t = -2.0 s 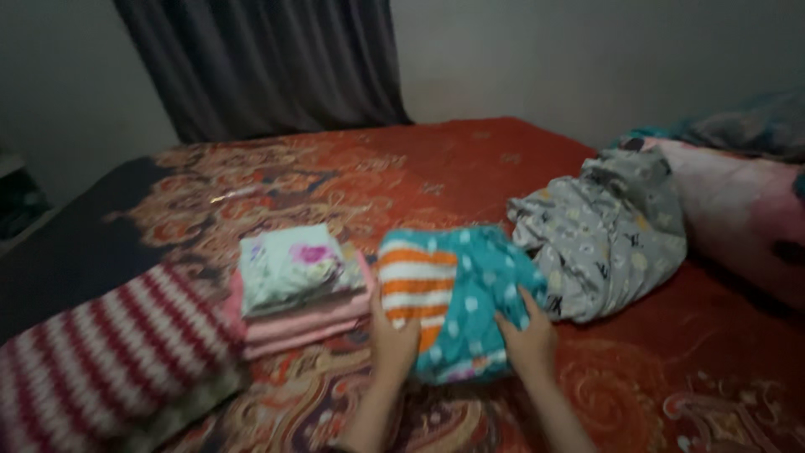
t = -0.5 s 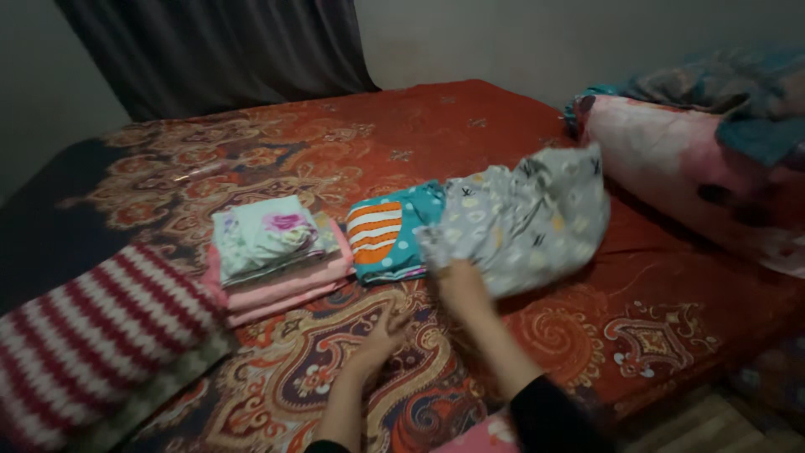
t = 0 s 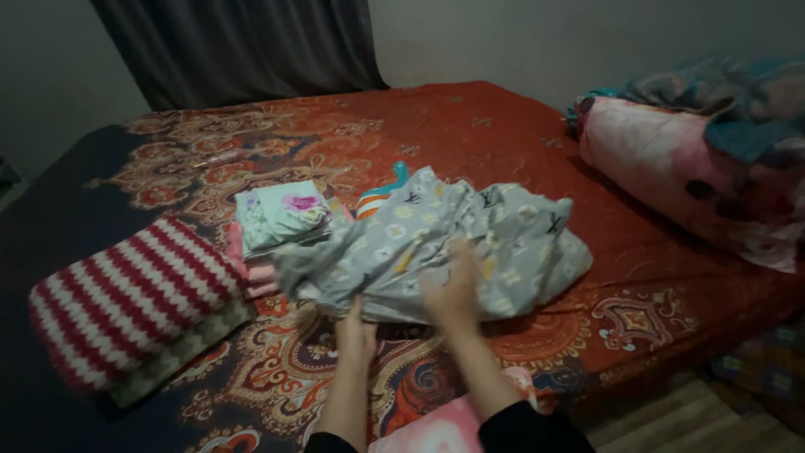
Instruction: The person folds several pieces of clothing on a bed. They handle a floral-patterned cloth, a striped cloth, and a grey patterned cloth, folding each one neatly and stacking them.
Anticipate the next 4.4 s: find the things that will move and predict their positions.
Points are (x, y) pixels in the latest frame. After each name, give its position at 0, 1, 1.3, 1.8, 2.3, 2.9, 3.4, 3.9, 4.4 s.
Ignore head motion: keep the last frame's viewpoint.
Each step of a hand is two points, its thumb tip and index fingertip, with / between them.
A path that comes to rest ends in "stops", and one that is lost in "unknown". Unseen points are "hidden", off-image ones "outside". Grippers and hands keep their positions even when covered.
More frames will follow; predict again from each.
grey monogram-patterned cloth: (440, 252) (373, 278) (382, 279) (365, 298) (361, 322) (376, 328) (406, 287) (390, 305) (347, 307)
left hand: (360, 298)/(361, 292) (272, 294)/(299, 288) (316, 300)/(324, 294) (265, 308)/(272, 304) (252, 307)/(214, 312) (317, 318)/(303, 324) (239, 297)/(227, 306) (386, 298)/(341, 265) (367, 280)/(364, 276)
right hand: (428, 269)/(452, 238) (332, 391)/(331, 359) (353, 370)/(350, 346) (403, 339)/(395, 293) outside/(382, 441) (444, 260)/(448, 263) (566, 250)/(579, 240) (508, 266)/(520, 262) (395, 343)/(395, 277)

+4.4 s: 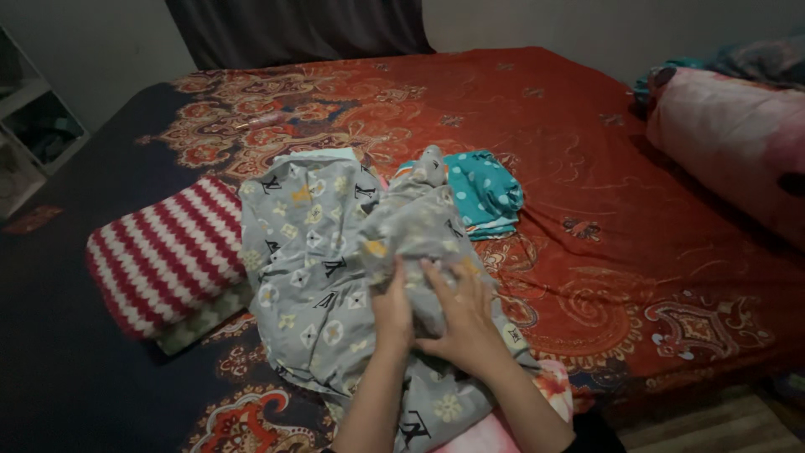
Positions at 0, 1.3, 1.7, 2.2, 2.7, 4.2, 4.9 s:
grey monogram-patterned cloth: (377, 289) (487, 281) (462, 289) (463, 290) (479, 268) (431, 290) (425, 302)
left hand: (401, 262)/(398, 256) (429, 347)/(429, 333) (369, 366)/(368, 327) (365, 399)/(371, 343) (299, 319)/(304, 307) (395, 300)/(387, 267) (318, 315)/(284, 293)
right hand: (424, 332)/(431, 263) (683, 277)/(705, 273) (665, 281)/(696, 252) (640, 257)/(653, 232) (689, 256)/(679, 253) (407, 299)/(404, 268) (491, 282)/(500, 253)

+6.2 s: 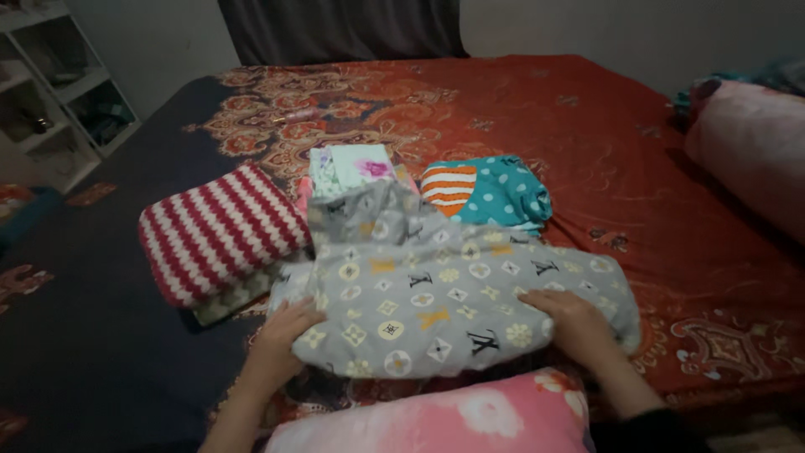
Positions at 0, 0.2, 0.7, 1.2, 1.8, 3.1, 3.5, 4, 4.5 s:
grey monogram-patterned cloth: (440, 289) (442, 320) (436, 276) (439, 273) (439, 283) (386, 280) (387, 270) (386, 283) (395, 283)
left hand: (309, 350)/(323, 317) (301, 362)/(309, 342) (310, 246)/(295, 229) (394, 252)/(391, 233) (358, 279)/(345, 254) (492, 351)/(480, 314) (424, 308)/(420, 309) (412, 253)/(392, 231) (389, 252)/(376, 237)
right hand: (558, 322)/(524, 296) (570, 338)/(555, 325) (528, 232)/(523, 216) (418, 261)/(416, 238) (510, 261)/(535, 242) (413, 303)/(406, 274) (435, 314)/(430, 273) (452, 339)/(450, 298) (467, 320)/(468, 319)

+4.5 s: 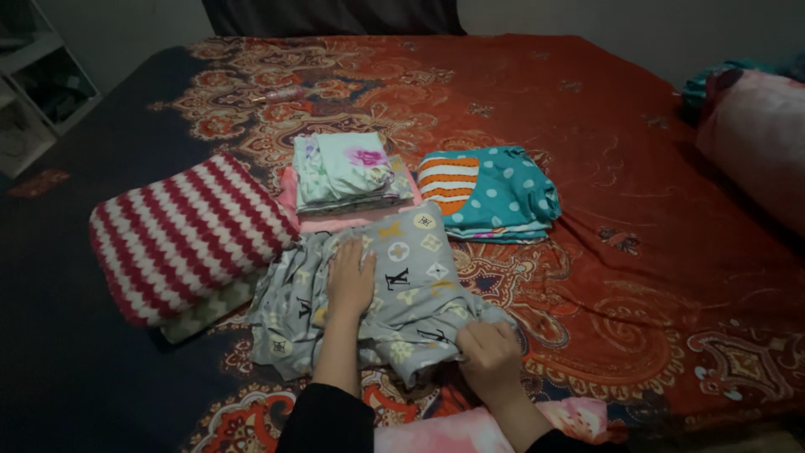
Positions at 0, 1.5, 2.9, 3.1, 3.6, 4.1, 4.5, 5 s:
grey monogram-patterned cloth: (380, 296) (428, 281) (402, 280) (409, 284) (417, 280) (427, 254) (416, 255) (404, 280)
left hand: (374, 257)/(359, 239) (422, 280)/(427, 272) (377, 316)/(385, 317) (374, 296)/(335, 291) (428, 314)/(416, 307) (362, 290)/(326, 278) (315, 283)/(311, 271) (319, 214)/(306, 225)
right hand: (461, 344)/(463, 344) (452, 273)/(467, 258) (472, 256)/(467, 264) (465, 260)/(464, 268) (472, 270)/(475, 269) (497, 251)/(496, 242) (492, 250)/(487, 241) (479, 267)/(472, 254)

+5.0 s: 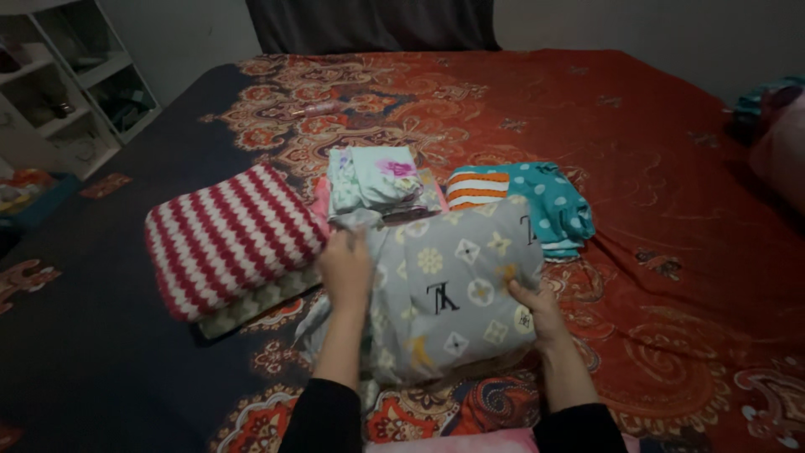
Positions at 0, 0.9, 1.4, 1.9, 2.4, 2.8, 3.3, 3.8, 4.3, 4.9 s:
grey monogram-patterned cloth: (438, 292) (438, 297) (456, 276) (477, 250) (462, 249) (450, 276) (458, 277) (442, 282) (444, 272) (439, 283)
left hand: (360, 225)/(348, 235) (366, 234)/(365, 240) (420, 260)/(386, 237) (414, 234)/(424, 230) (397, 260)/(386, 244) (396, 285)/(346, 266) (393, 270)/(377, 261) (376, 268)/(373, 273) (423, 261)/(409, 236) (418, 283)/(385, 262)
right hand: (512, 283)/(505, 269) (544, 289)/(543, 272) (550, 271)/(538, 262) (577, 250)/(554, 237) (532, 268)/(528, 248) (524, 279)/(511, 270) (528, 284)/(516, 273) (500, 266)/(491, 269) (455, 272)/(464, 241) (482, 284)/(508, 257)

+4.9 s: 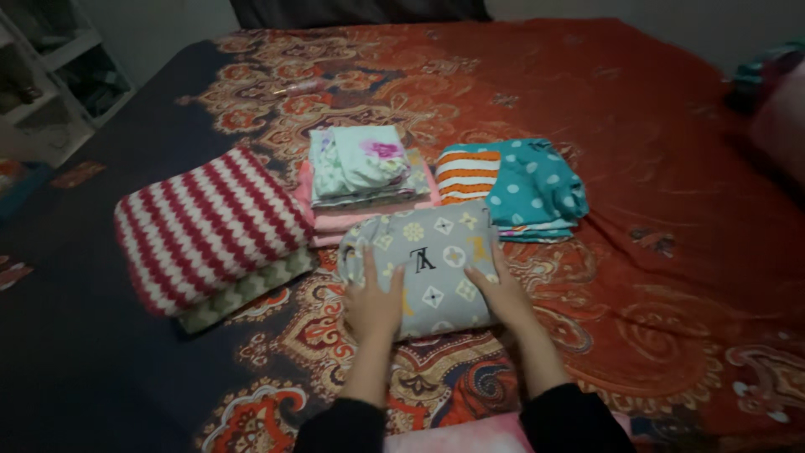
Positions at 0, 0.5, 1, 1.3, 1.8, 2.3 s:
grey monogram-patterned cloth: (421, 271) (506, 221) (500, 181) (499, 185) (508, 180) (508, 180)
left hand: (400, 270)/(365, 248) (470, 230)/(432, 200) (478, 177)/(459, 161) (472, 187)/(472, 171) (420, 265)/(410, 233) (366, 328)/(342, 302)
right hand: (468, 270)/(496, 240) (575, 231)/(593, 208) (547, 196)/(559, 190) (542, 205)/(566, 200) (523, 247)/(559, 239) (392, 325)/(411, 290)

